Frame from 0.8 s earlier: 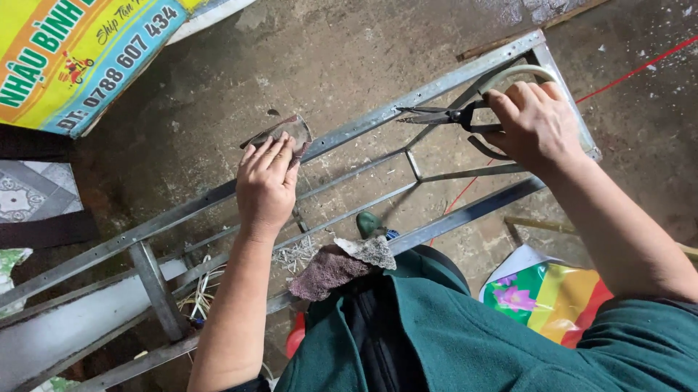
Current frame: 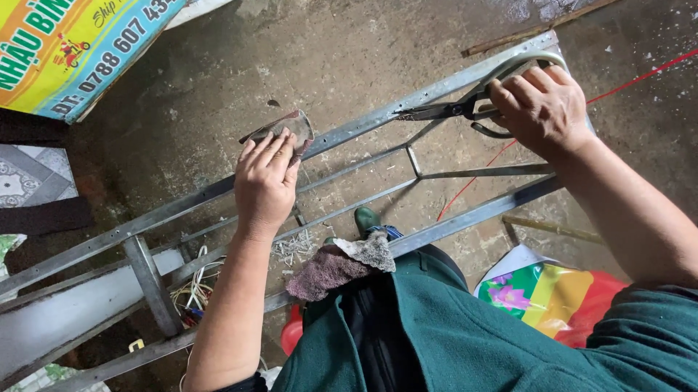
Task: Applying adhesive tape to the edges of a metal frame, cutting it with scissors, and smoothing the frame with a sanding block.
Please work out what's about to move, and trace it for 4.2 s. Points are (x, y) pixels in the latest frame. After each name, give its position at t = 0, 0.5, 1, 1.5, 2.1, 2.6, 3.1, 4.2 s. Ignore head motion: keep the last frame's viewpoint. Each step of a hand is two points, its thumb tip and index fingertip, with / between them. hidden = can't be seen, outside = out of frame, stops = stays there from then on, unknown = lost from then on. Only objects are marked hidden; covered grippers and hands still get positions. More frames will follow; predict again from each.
black-handled scissors: (460, 109) (454, 148) (457, 112) (473, 132) (462, 124) (446, 163) (460, 126) (464, 124)
roll of white adhesive tape: (523, 65) (511, 99) (522, 87) (541, 96) (520, 85) (494, 121) (523, 88) (524, 88)
right hand: (490, 88)/(494, 86) (481, 127)/(475, 124) (469, 150)/(494, 105) (487, 151)/(486, 101) (476, 138)/(471, 108) (464, 155)/(457, 138) (471, 140)/(473, 98) (474, 131)/(474, 101)

